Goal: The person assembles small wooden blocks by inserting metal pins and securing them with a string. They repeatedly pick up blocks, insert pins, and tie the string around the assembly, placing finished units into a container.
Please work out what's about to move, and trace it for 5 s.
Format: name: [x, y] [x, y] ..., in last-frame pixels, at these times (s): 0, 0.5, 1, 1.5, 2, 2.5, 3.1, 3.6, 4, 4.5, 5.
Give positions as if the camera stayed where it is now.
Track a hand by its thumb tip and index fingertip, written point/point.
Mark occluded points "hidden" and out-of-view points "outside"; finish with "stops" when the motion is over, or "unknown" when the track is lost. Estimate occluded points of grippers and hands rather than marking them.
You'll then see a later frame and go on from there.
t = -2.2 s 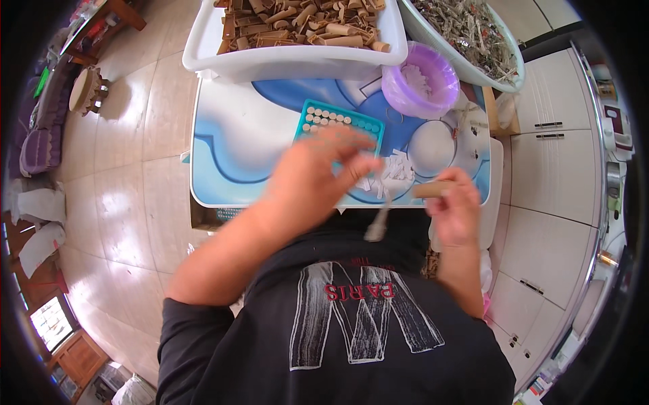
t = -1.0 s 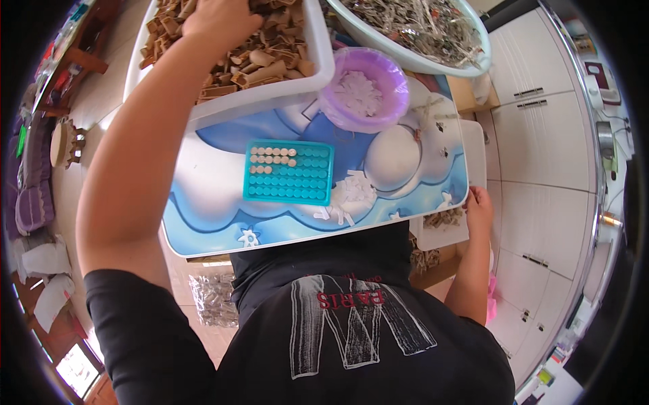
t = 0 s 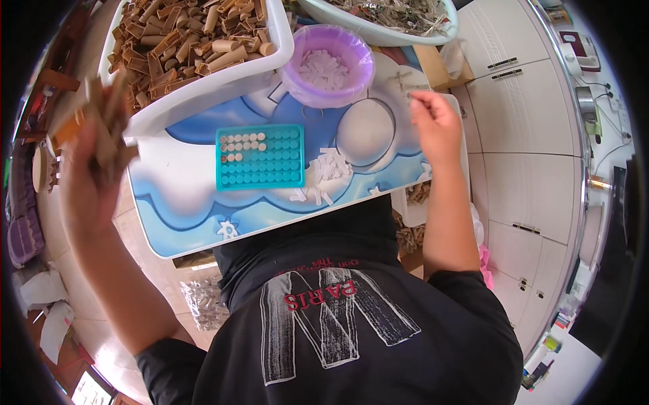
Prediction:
handful of brown plastic casings: [101, 124] [188, 158] [180, 152] stops
brown plastic casing: hidden [190, 193] [188, 193] [186, 193] [186, 193] [186, 193] [186, 193] [194, 191] [230, 210] [253, 222] [253, 231]
small circuit board with bundled wire string: hidden [437, 121] [357, 203] [285, 215] [286, 204] [286, 203] [283, 216] [278, 226] [265, 241] [276, 216] [257, 220]
left hand: [87, 122]/[109, 90] [181, 165]/[164, 139] [216, 183]/[209, 157] [280, 222]/[289, 215] [272, 230]/[291, 212] [279, 218]/[290, 206] [248, 223]/[244, 206] [195, 210]/[191, 200] [225, 223]/[221, 209] [256, 220]/[257, 199] [234, 211]/[263, 200]
right hand: [412, 102]/[413, 93] [448, 119]/[439, 107] [373, 181]/[363, 186] [295, 216]/[290, 206] [296, 198]/[301, 197] [296, 201]/[299, 199] [292, 211]/[295, 207] [277, 215]/[277, 215] [265, 225]/[265, 225] [274, 203]/[272, 206] [264, 210]/[267, 207]

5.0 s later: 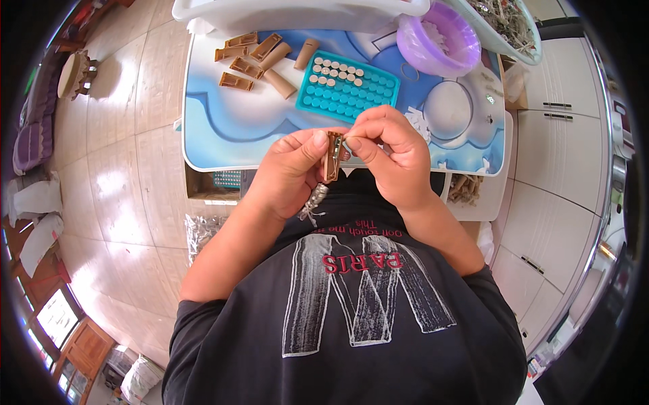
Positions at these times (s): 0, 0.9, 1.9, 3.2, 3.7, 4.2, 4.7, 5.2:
brown plastic casing: [333, 157] [333, 159] [318, 133] [312, 136] [315, 138] [311, 145] [306, 131] [310, 128]
small circuit board with bundled wire string: [337, 149] [334, 152] [315, 127] [309, 131] [315, 131] [313, 139] [308, 126] [312, 123]
silver button battery: [358, 82] [358, 82] [358, 82] [358, 82] [358, 82] [358, 82] [360, 84] [311, 124]
left hand: [319, 129]/[345, 133] [323, 137]/[342, 138] [295, 120]/[317, 111] [290, 121]/[310, 113] [301, 125]/[320, 121] [300, 127]/[321, 123] [295, 117]/[315, 113] [302, 118]/[321, 113]
right hand: [351, 140]/[354, 138] [343, 148]/[356, 141] [336, 164]/[345, 160] [338, 160]/[346, 156] [329, 169]/[322, 153] [337, 144]/[334, 127] [364, 90]/[370, 86] [323, 126]/[327, 121]

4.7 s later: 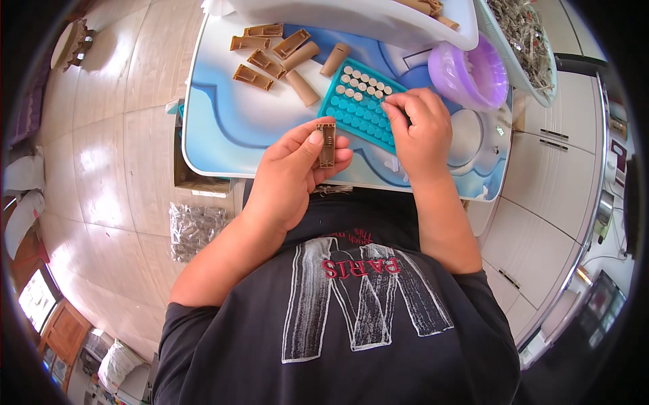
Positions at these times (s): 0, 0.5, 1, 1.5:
silver button battery: [384, 100] [333, 139] hidden hidden
silver button battery: [358, 96] [358, 96] [357, 98] [334, 126]
right hand: [387, 107]/[394, 104] [343, 141]/[351, 138] [365, 105]/[369, 100] [349, 124]/[351, 117]

